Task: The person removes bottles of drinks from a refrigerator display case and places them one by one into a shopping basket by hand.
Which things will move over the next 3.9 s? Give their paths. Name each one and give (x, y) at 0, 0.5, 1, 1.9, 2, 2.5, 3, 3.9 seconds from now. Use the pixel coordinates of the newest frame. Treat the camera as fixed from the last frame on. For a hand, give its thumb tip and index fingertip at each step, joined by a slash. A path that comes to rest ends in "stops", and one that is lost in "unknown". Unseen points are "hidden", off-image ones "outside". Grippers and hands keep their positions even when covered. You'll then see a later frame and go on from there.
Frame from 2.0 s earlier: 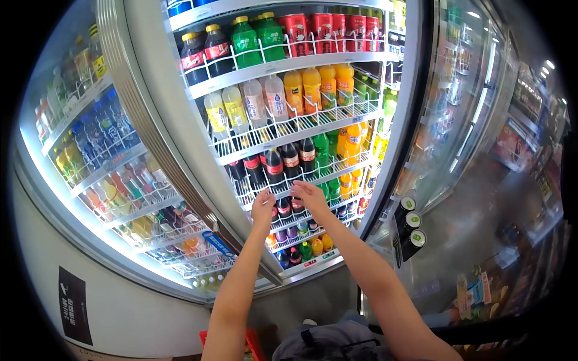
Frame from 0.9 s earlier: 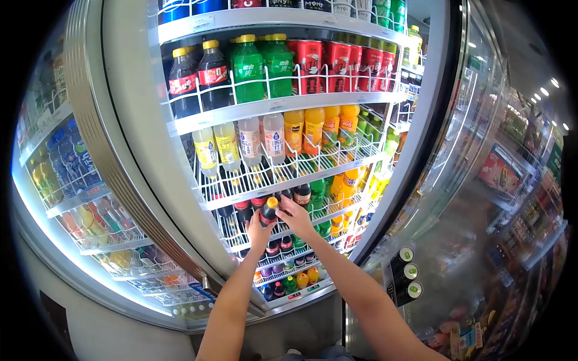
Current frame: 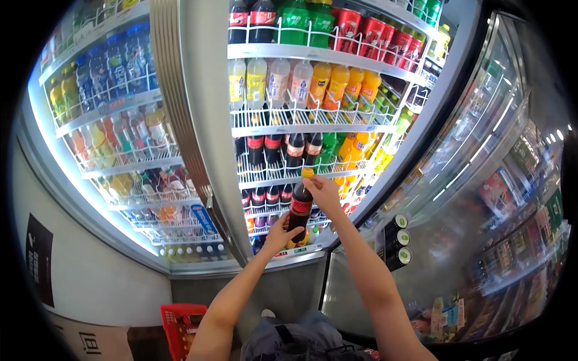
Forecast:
red-label cola bottle with yellow cap: (301, 207) (285, 258) (230, 313) (163, 355) (163, 355) (175, 355) (182, 355) (184, 358)
left hand: (302, 229)/(293, 212) (291, 268)/(275, 250) (248, 312)/(234, 300) (188, 350)/(183, 346) (186, 351)/(183, 348) (191, 352)/(191, 351) (197, 349)/(198, 352) (206, 357)/(203, 359)
right hand: (306, 181)/(307, 179) (280, 225)/(277, 220) (224, 289)/(222, 272) (170, 348)/(164, 335) (178, 352)/(170, 339) (192, 352)/(189, 343) (195, 352)/(193, 345) (199, 356)/(196, 347)

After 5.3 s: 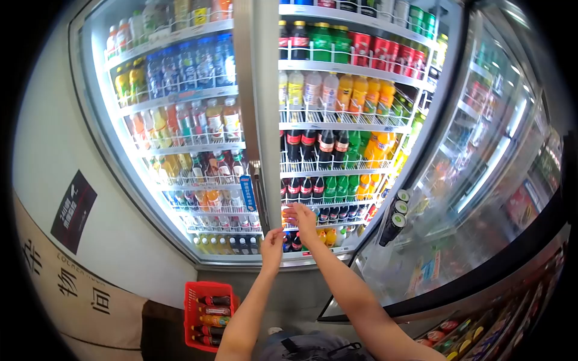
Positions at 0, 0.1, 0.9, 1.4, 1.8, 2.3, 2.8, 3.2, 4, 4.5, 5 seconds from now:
beige-label cola bottle with yellow cap: (326, 147) (326, 147) (326, 147) (326, 147) (326, 147) (324, 146) (328, 145) (331, 166) (314, 217) (282, 256) (230, 271)
left hand: (281, 233)/(282, 229) (287, 233)/(288, 228) (326, 205)/(326, 201) (318, 183)/(317, 180) (320, 170)/(319, 167) (307, 173)/(308, 170) (315, 171)/(311, 163) (331, 181)/(320, 167) (320, 232)/(312, 222) (288, 272)/(280, 262) (236, 283)/(231, 276)
right hand: (296, 204)/(288, 207) (306, 206)/(297, 208) (354, 198)/(348, 194) (342, 166)/(339, 164) (339, 150)/(339, 147) (322, 131)/(328, 129) (327, 141)/(332, 135) (338, 143)/(340, 141) (311, 192)/(312, 190) (275, 241)/(273, 235) (214, 260)/(218, 256)

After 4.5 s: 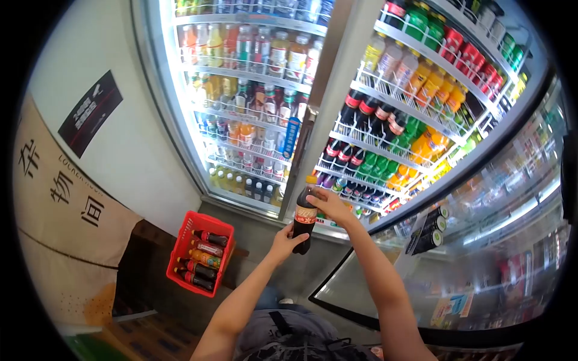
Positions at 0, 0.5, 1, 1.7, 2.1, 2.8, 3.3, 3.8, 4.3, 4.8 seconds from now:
beige-label cola bottle with yellow cap: (305, 217) (242, 213) (206, 237) (198, 250) (198, 253) (199, 254) (199, 254) (199, 254) (199, 254) hidden
left hand: (307, 236)/(301, 222) (246, 229)/(242, 220) (210, 243)/(207, 241) (202, 250)/(204, 254) (208, 257)/(202, 262) (207, 264)/(201, 264) (212, 215)/(210, 210) (274, 174)/(276, 168) (333, 172)/(334, 168) (392, 170)/(393, 167)
right hand: (309, 198)/(307, 191) (232, 198)/(236, 194) (200, 241)/(202, 231) (197, 253)/(200, 246) (199, 257)/(201, 252) (197, 256)/(201, 248) (220, 201)/(220, 200) (322, 156)/(317, 163) (374, 158)/(367, 161) (420, 180)/(417, 176)

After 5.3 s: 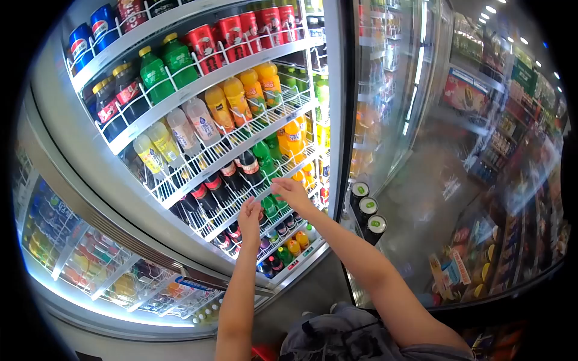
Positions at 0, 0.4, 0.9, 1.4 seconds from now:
left hand: (258, 205)/(254, 199) (248, 202)/(243, 195) (235, 214)/(232, 206) (247, 205)/(238, 196)
right hand: (275, 187)/(273, 181) (252, 165)/(253, 159) (237, 157)/(242, 150) (245, 177)/(245, 163)

